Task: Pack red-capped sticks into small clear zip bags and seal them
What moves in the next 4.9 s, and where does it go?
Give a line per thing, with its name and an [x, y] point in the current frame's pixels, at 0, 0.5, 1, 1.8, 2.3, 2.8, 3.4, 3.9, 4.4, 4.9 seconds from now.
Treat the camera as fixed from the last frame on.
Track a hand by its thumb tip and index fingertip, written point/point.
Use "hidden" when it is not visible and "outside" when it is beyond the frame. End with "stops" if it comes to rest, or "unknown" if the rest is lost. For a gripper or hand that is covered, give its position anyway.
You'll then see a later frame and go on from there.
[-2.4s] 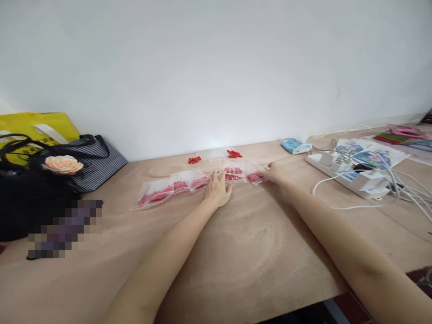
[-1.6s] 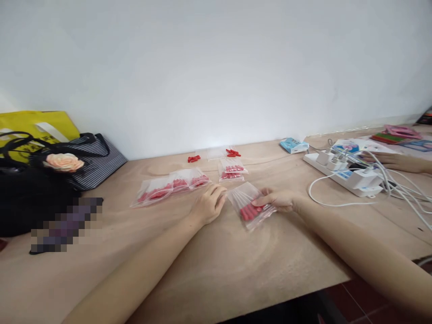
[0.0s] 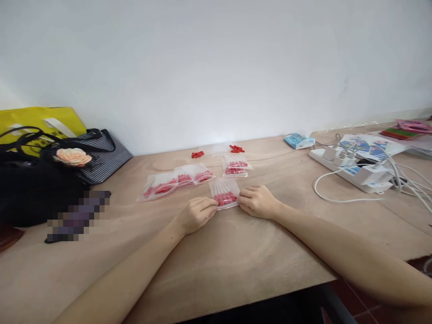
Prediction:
clear zip bag of red-capped sticks: [225, 193] [225, 190] [224, 191] [224, 193] [257, 170] [252, 163] [255, 165] stops
clear zip bag of red-capped sticks: [202, 174] [202, 174] [202, 174] [202, 174] [202, 174] [204, 178] [217, 195] stops
left hand: [216, 209]/[218, 211] [217, 208]/[220, 209] [215, 208]/[219, 210] [216, 210]/[218, 213] [193, 185]/[196, 177] [200, 188]/[202, 189] [209, 210]/[212, 213] [210, 209]/[212, 210] [214, 212]/[214, 214] [214, 211]/[216, 214]
right hand: [238, 201]/[242, 204] [227, 205]/[228, 205] [230, 203]/[231, 204] [235, 204]/[235, 199] [267, 165]/[269, 167] [258, 166]/[261, 167] [237, 211]/[236, 202] [236, 208]/[234, 210] [239, 200]/[240, 205] [234, 204]/[237, 208]

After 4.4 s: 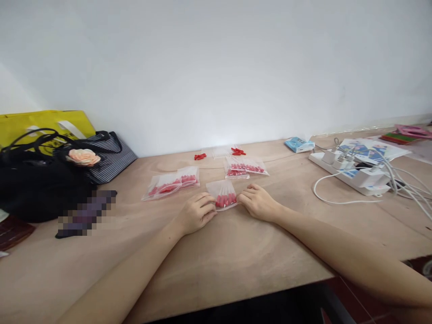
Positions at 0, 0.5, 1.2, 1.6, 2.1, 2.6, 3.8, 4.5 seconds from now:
clear zip bag of red-capped sticks: [222, 194] [221, 195] [221, 192] [225, 193] [216, 200] [216, 171] stops
clear zip bag of red-capped sticks: [171, 184] [171, 184] [171, 184] [171, 184] [171, 184] [172, 183] [226, 195] [227, 192]
left hand: [216, 211]/[216, 213] [216, 210]/[218, 213] [227, 207]/[228, 208] [212, 207]/[212, 209] [202, 205]/[206, 204] [189, 183]/[189, 183] [216, 208]/[218, 210] [220, 205]/[221, 208]
right hand: [241, 200]/[241, 206] [236, 204]/[238, 208] [233, 204]/[235, 207] [239, 200]/[241, 204] [233, 203]/[231, 206] [224, 175]/[222, 177] [244, 206]/[245, 209] [243, 204]/[246, 208]

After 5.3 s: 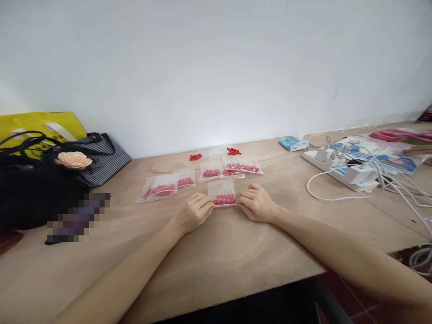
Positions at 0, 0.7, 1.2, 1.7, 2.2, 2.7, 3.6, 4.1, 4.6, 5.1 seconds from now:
clear zip bag of red-capped sticks: [222, 193] [228, 190] [212, 171] stops
clear zip bag of red-capped sticks: [165, 185] [165, 185] [163, 186] [182, 189] [222, 191] [223, 194] [219, 191] [222, 192] [217, 197] [183, 173]
left hand: [214, 206]/[214, 209] [201, 202]/[202, 196] [171, 198]/[173, 187] [188, 200]/[192, 199] [230, 208]/[232, 205] [214, 209]/[217, 212] [227, 207]/[229, 206] [214, 206]/[214, 207] [212, 198]/[210, 190] [188, 176]/[184, 170]
right hand: [238, 203]/[239, 206] [244, 195]/[245, 196] [226, 172]/[222, 171] [229, 193]/[227, 188] [238, 204]/[238, 206] [241, 203]/[243, 206] [231, 205]/[234, 208] [238, 202]/[241, 207] [234, 206]/[235, 209] [235, 208]/[233, 208]

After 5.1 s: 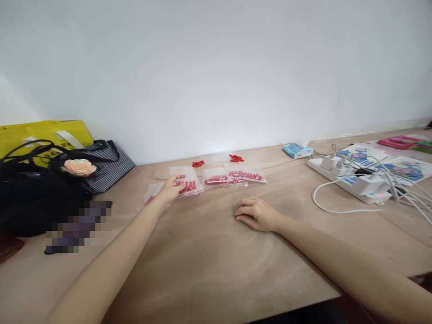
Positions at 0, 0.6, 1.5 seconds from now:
clear zip bag of red-capped sticks: [185, 190] [184, 191] [224, 209]
left hand: [191, 184]/[187, 178] [186, 196]/[184, 191] [223, 223]/[226, 221]
right hand: [238, 219]/[236, 219] [240, 218]/[239, 220] [241, 230]/[235, 217]

